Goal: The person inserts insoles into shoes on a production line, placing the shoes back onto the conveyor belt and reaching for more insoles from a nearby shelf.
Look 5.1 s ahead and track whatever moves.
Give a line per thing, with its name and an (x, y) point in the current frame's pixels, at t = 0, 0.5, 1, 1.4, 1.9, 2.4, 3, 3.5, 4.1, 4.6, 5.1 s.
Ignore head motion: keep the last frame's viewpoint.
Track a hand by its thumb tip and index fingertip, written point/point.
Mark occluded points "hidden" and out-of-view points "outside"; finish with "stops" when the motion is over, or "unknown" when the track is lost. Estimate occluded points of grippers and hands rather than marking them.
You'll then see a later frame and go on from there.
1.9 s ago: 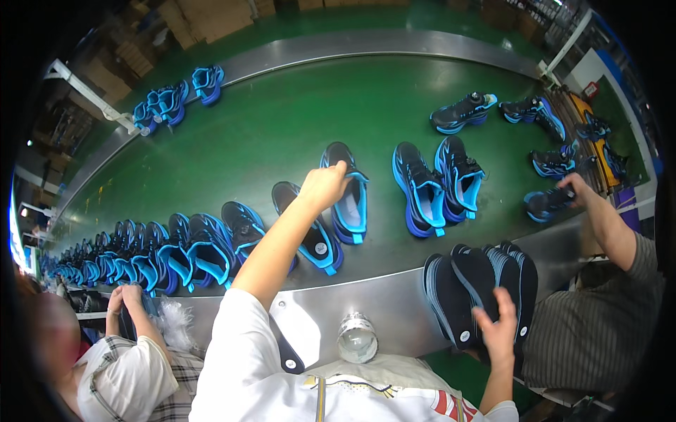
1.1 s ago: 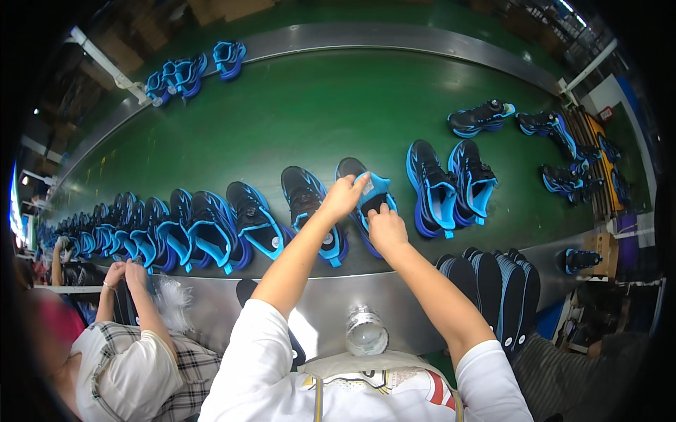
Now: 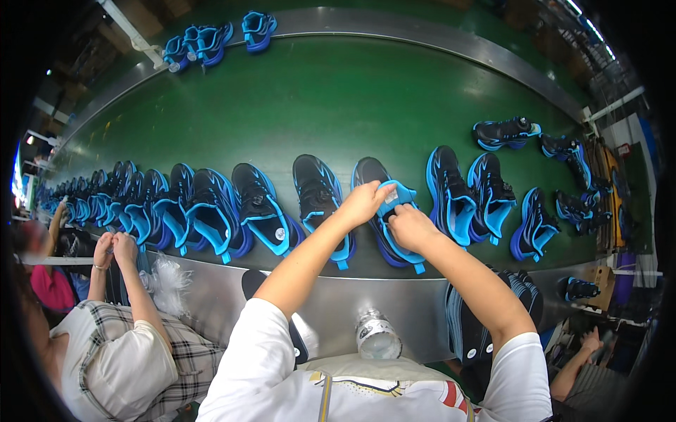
black and blue sneaker: (451, 197) (451, 197) (451, 197) (451, 197) (451, 197) (451, 197) (451, 197) (451, 197) (451, 201) (440, 199) (434, 215)
black insole with blue underside: hidden hidden hidden hidden hidden hidden hidden hidden (516, 307) (533, 242) (450, 227)
left hand: (393, 186)/(378, 196) (395, 192)/(380, 201) (404, 185)/(397, 193) (424, 209)/(408, 198) (420, 209)/(404, 194) (391, 200)/(388, 188) (375, 208)/(368, 200) (366, 191)/(365, 197) (456, 207)/(457, 179) (458, 195)/(445, 181) (447, 193)/(434, 206)
right hand: (392, 227)/(395, 228) (403, 238)/(404, 235) (408, 231)/(400, 219) (395, 225)/(383, 215) (399, 221)/(390, 215) (398, 258)/(403, 247) (390, 268)/(393, 267) (468, 285)/(474, 271) (506, 334)/(518, 331) (535, 262)/(531, 261) (447, 237)/(447, 237)

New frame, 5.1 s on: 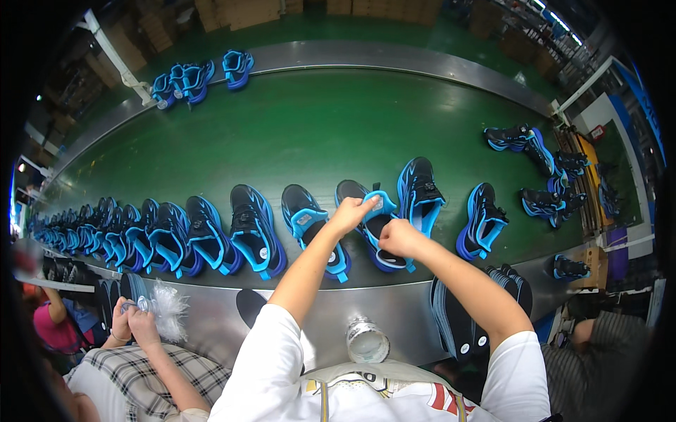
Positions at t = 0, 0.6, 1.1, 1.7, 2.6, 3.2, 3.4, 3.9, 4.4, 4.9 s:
left hand: (377, 200)/(369, 214) (372, 199)/(361, 215) (374, 195)/(374, 204) (373, 199)/(372, 208) (374, 214)/(373, 196) (372, 213)/(368, 212) (375, 215)/(367, 219) (360, 211)/(359, 200) (367, 209)/(361, 209) (396, 200)/(383, 201)
right hand: (381, 242)/(383, 242) (378, 242)/(388, 235) (379, 238)/(380, 238) (379, 243)/(380, 241) (383, 264)/(387, 258) (393, 277)/(392, 269) (410, 282)/(406, 271) (475, 317)/(477, 311) (474, 330)/(488, 314) (476, 332)/(490, 321)

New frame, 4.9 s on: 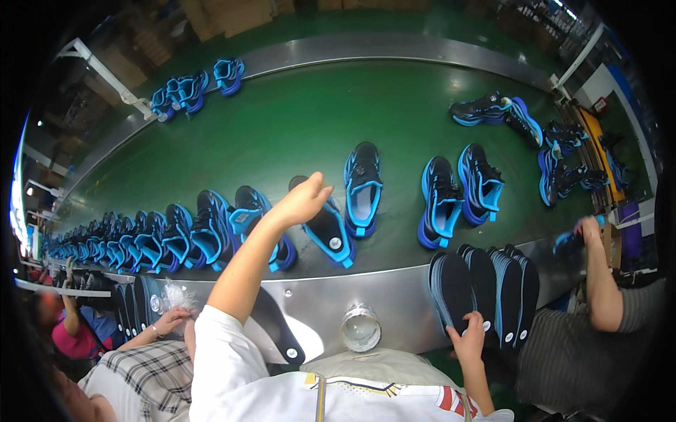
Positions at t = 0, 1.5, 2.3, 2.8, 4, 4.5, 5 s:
black and blue sneaker: (362, 190) (382, 202) stops
black insole with blue underside: (457, 291) (392, 207) (391, 212) stops
left hand: (331, 190)/(318, 192) (388, 182)/(372, 194) (385, 184)/(374, 195) (384, 185)/(376, 198) (389, 203)/(380, 193) (355, 189)/(356, 194) (375, 186)/(370, 202)
right hand: (450, 330)/(466, 318) (390, 218)/(395, 215) (397, 223)/(397, 219) (395, 228)/(395, 228) (410, 250)/(413, 244) (424, 267)/(425, 247) (509, 313)/(525, 294)

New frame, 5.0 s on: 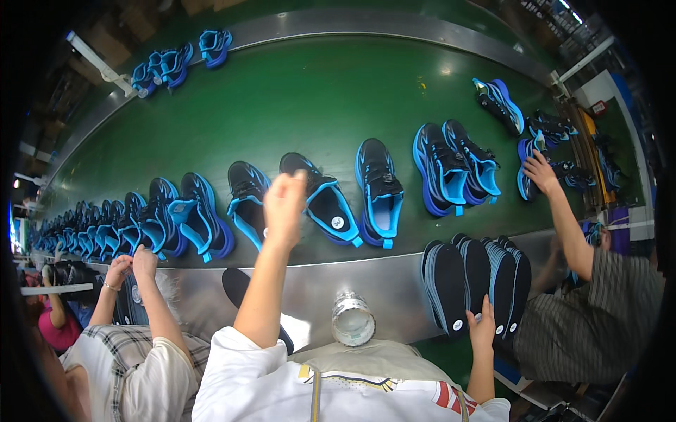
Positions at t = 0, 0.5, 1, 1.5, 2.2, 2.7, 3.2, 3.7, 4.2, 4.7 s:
black and blue sneaker: (378, 192) (380, 191) (388, 196) (385, 194) (388, 197) (385, 197) (386, 193) (393, 204) (394, 200) (390, 199)
black insole with blue underside: (476, 276) (506, 249) (401, 204) (397, 202) (394, 205) (392, 205) (403, 208) (422, 215) stops
left hand: (301, 176)/(295, 194) (389, 185)/(383, 163) (390, 172)/(380, 177) (392, 174)/(383, 177) (389, 177)/(381, 187) (387, 176)/(376, 175) (390, 190)/(385, 183) (393, 217)/(393, 215) (392, 180)/(384, 181) (431, 167)/(429, 155)
right hand: (469, 314)/(488, 295) (504, 272)/(505, 266) (404, 224)/(406, 226) (399, 228)/(402, 224) (394, 214)/(395, 212) (396, 222)/(397, 220) (392, 235)/(400, 230) (416, 271)/(419, 264) (433, 262)/(440, 245) (474, 315)/(490, 307)

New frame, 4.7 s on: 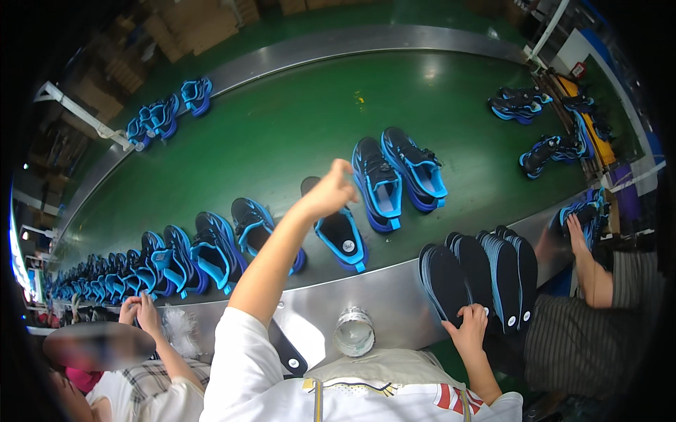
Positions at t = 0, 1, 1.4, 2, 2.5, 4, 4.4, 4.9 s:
black and blue sneaker: (377, 185) (384, 198) (383, 201) (380, 199) (382, 200) (383, 201) (386, 199) (392, 202)
black insole with blue underside: (449, 283) (400, 207) (401, 211) (388, 202) (388, 204) (399, 216) stops
left hand: (352, 186)/(350, 175) (384, 171)/(372, 187) (384, 173)/(375, 186) (384, 175)/(377, 188) (382, 176)/(377, 190) (385, 204)/(379, 198) (383, 195)/(379, 191) (368, 179)/(369, 185)
right hand: (447, 325)/(463, 315) (406, 223)/(407, 222) (423, 238)/(425, 217) (388, 212)/(393, 210) (395, 222)/(394, 221) (413, 254)/(415, 249) (408, 248)/(408, 241) (504, 260)/(510, 246)

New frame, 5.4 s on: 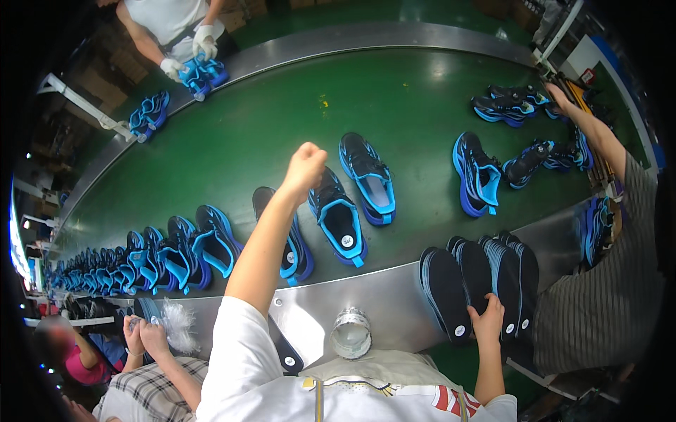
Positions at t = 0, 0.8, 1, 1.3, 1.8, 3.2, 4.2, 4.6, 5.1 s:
black and blue sneaker: (368, 178) (375, 198) (378, 197) (383, 202) (380, 204) (381, 205) (383, 212) (389, 212) (395, 212)
black insole with blue underside: (476, 276) (430, 231) (395, 225) (389, 207) (389, 211) (393, 220) (398, 222) stops
left hand: (323, 155)/(322, 157) (375, 170)/(369, 177) (380, 170)/(370, 179) (382, 172)/(372, 188) (378, 176)/(369, 191) (382, 201)/(371, 188) (376, 206)/(369, 200) (365, 186)/(360, 190) (445, 155)/(433, 155)
right hand: (472, 310)/(489, 295) (439, 237)/(439, 239) (392, 228)/(397, 231) (395, 221)/(398, 217) (401, 229)/(402, 227) (393, 246)/(406, 243) (484, 321)/(473, 298) (526, 339)/(525, 340) (475, 310)/(486, 294)

